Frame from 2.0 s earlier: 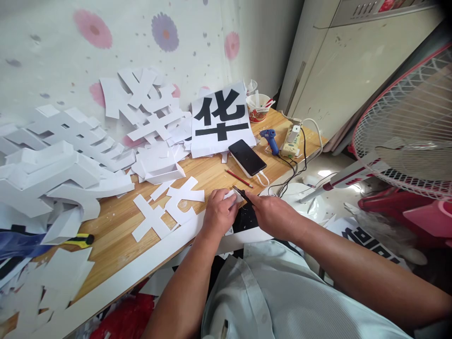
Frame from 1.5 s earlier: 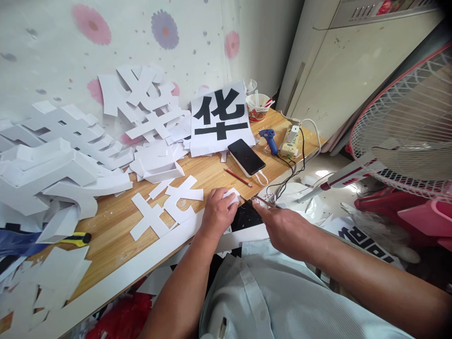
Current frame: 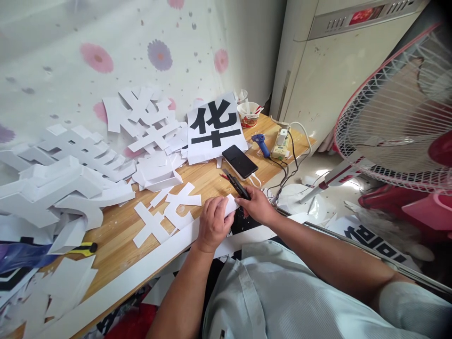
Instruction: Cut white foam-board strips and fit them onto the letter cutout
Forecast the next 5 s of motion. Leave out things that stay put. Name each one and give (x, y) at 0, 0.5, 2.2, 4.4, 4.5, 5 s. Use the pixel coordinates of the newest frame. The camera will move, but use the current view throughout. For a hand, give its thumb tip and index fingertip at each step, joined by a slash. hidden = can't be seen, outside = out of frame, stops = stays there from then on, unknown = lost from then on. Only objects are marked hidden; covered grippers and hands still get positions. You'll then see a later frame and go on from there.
black utility knife: (239, 188) (240, 187) (255, 207) stops
right hand: (234, 199)/(238, 196) (235, 198)/(239, 196) (256, 214)/(251, 200) (257, 214)/(252, 203) stops

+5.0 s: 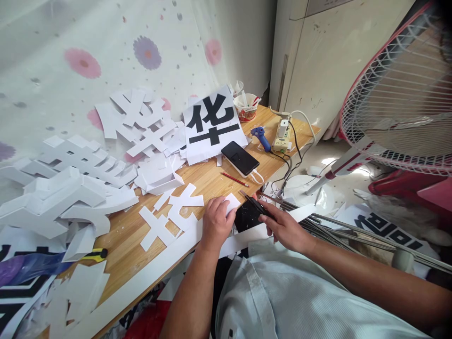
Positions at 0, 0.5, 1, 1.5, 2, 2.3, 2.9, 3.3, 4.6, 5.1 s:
black utility knife: (257, 205) (257, 206) (257, 206) (253, 206) (243, 204) (241, 203) (239, 204) (242, 206) (240, 203) (246, 208)
long white foam-board strip: (138, 282) (134, 287) (123, 298) (128, 292) stops
left hand: (231, 207)/(232, 204) (231, 213)/(233, 204) (220, 223)/(231, 204) (232, 210)/(233, 206) stops
right hand: (260, 215)/(257, 200) (260, 216)/(257, 200) (260, 217)/(258, 201) (257, 218)/(249, 199) (253, 214)/(242, 200) (251, 215)/(240, 200) (251, 217)/(239, 201) (257, 222)/(242, 207) (252, 213)/(240, 200) (259, 223)/(244, 209)

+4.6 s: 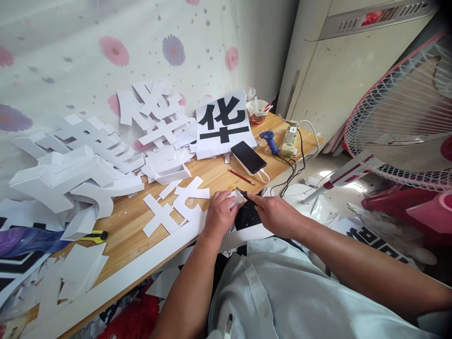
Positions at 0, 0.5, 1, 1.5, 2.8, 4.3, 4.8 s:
black utility knife: (247, 197) (253, 202) (264, 205) (261, 207) (267, 203) hidden hidden
long white foam-board strip: (136, 269) (137, 270) (137, 271) (128, 279) (123, 279) (144, 271) (146, 281)
small white foam-board rectangle: (237, 197) (235, 198) (236, 198) (224, 193) (220, 185) stops
left hand: (236, 202)/(239, 200) (238, 203)/(238, 203) (239, 203)/(239, 201) (227, 196)/(225, 191) (234, 211)/(235, 210) (225, 219)/(225, 217) (223, 221)/(224, 219)
right hand: (258, 207)/(246, 195) (265, 217)/(250, 203) (277, 217)/(260, 201) (270, 218)/(257, 202) (269, 215)/(264, 203) unknown

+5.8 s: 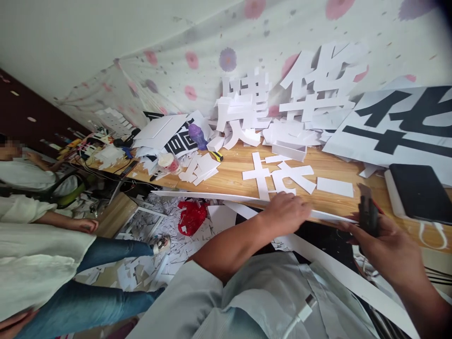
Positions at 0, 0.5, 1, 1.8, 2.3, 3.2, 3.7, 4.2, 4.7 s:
black utility knife: (368, 215) (374, 217) (379, 219) (377, 215) (370, 209) (359, 206) (352, 204) (399, 222) (370, 246)
long white foam-board strip: (239, 199) (247, 200) (248, 195) (241, 199) (237, 193) (242, 189) (249, 191) (242, 187) (245, 186)
left hand: (299, 214)/(304, 212) (214, 194)/(214, 196) (214, 191)/(216, 192) (220, 192)/(217, 194) (218, 187)/(216, 188) (320, 214)/(325, 206) (321, 209)/(323, 209) (328, 213)/(333, 216) (327, 214)/(332, 217)

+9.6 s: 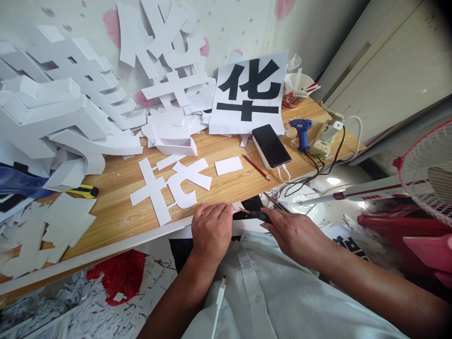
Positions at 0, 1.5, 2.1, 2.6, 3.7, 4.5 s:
long white foam-board strip: (124, 245) (125, 245) (113, 250) (119, 249) (123, 245) (123, 245)

